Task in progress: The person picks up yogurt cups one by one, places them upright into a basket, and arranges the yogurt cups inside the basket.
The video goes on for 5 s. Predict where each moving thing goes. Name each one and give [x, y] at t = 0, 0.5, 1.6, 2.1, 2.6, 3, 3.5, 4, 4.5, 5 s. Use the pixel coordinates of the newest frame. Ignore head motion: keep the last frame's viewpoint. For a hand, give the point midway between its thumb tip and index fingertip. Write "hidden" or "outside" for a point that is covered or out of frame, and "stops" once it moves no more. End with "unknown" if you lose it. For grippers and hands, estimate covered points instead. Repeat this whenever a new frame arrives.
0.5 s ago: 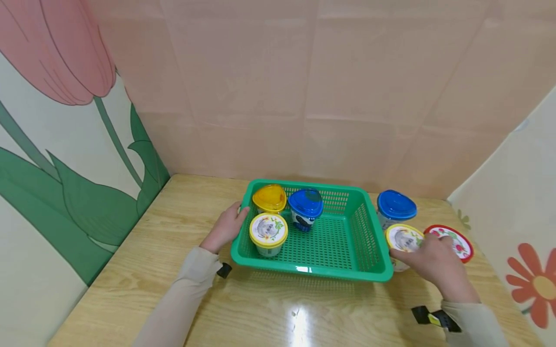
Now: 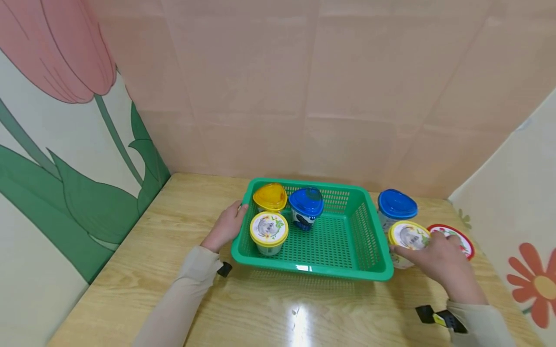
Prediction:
yogurt cup with round yellow koala lid: [407, 241] [408, 239] [414, 236] [415, 230] [414, 223] [411, 219] [401, 217] [386, 216] [367, 218] [351, 223]
right hand: [427, 245] [425, 244] [434, 240] [434, 236] [431, 228] [426, 220] [415, 220] [401, 217] [383, 219] [366, 221]

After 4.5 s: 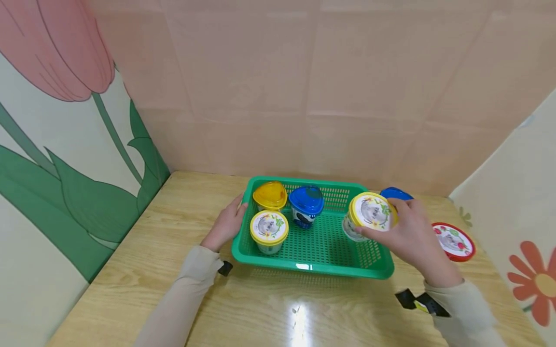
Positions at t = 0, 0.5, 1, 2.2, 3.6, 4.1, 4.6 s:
yogurt cup with round yellow koala lid: [368, 216] [352, 221] [339, 221] [317, 222] [308, 227] [308, 231] [308, 234]
right hand: [384, 216] [367, 219] [352, 218] [330, 220] [321, 223] [321, 229] [321, 233]

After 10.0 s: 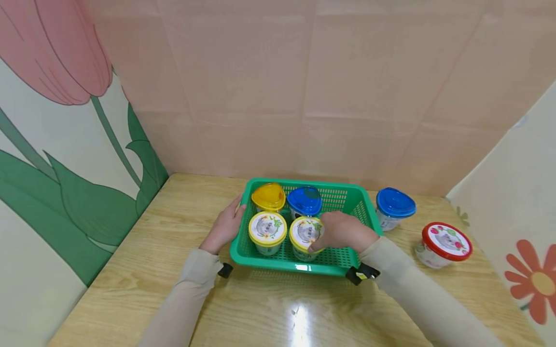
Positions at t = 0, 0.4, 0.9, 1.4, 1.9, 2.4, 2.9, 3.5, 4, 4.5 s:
right hand: [326, 243] [326, 243] [329, 236] [342, 218] [364, 206] [386, 197] [401, 198] [408, 198] [410, 199] [411, 205]

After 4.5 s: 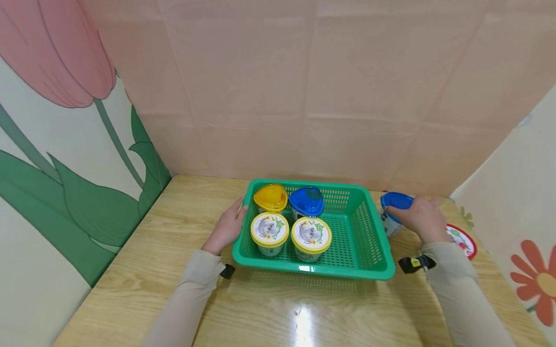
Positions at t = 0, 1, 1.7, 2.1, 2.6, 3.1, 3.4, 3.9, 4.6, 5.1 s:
yogurt cup with triangular blue lid: [395, 212] [396, 212] [394, 208] [397, 205] [397, 201] [397, 198] [398, 197] [399, 194] [399, 191] [391, 190]
right hand: [414, 205] [414, 209] [415, 204] [416, 201] [416, 197] [416, 194] [417, 193] [418, 189] [419, 186] [410, 186]

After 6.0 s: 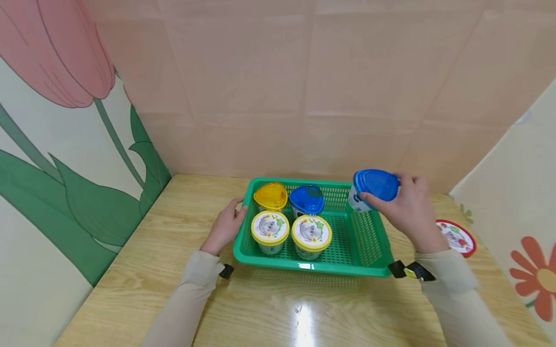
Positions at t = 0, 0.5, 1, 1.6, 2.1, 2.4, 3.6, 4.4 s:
yogurt cup with triangular blue lid: [372, 190] [364, 194] [359, 197] [355, 199] [353, 199] [353, 199] [349, 204] [343, 207]
right hand: [390, 184] [381, 188] [375, 190] [371, 190] [370, 190] [369, 190] [364, 195] [358, 199]

